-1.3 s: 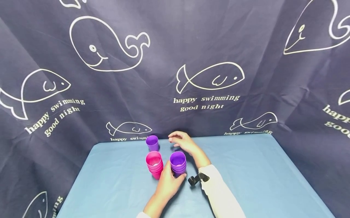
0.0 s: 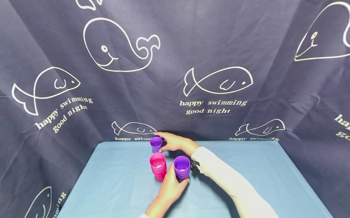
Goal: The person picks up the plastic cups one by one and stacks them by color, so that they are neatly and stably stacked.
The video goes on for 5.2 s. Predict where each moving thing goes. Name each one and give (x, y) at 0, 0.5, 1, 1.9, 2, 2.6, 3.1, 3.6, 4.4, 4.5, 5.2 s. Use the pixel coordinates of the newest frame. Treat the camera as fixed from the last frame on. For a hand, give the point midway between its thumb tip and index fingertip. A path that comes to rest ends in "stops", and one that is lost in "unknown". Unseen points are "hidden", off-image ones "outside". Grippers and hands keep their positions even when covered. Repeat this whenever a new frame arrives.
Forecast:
single purple plastic cup: (156, 144) (156, 146) (163, 142) (179, 140) (181, 140) (187, 146) (190, 147) (192, 144) (194, 144) (195, 145) (191, 147)
right hand: (160, 143) (158, 146) (165, 145) (181, 138) (183, 139) (189, 144) (192, 145) (195, 142) (197, 141) (197, 141) (193, 145)

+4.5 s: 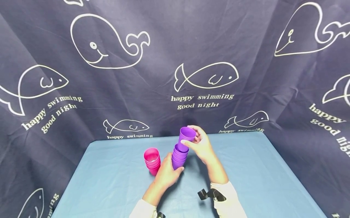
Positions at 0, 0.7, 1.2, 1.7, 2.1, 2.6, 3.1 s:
single purple plastic cup: (186, 138) (183, 141) (181, 146) (178, 150) (177, 152) stops
right hand: (188, 135) (185, 139) (182, 144) (180, 149) (178, 152) (177, 154) (176, 155)

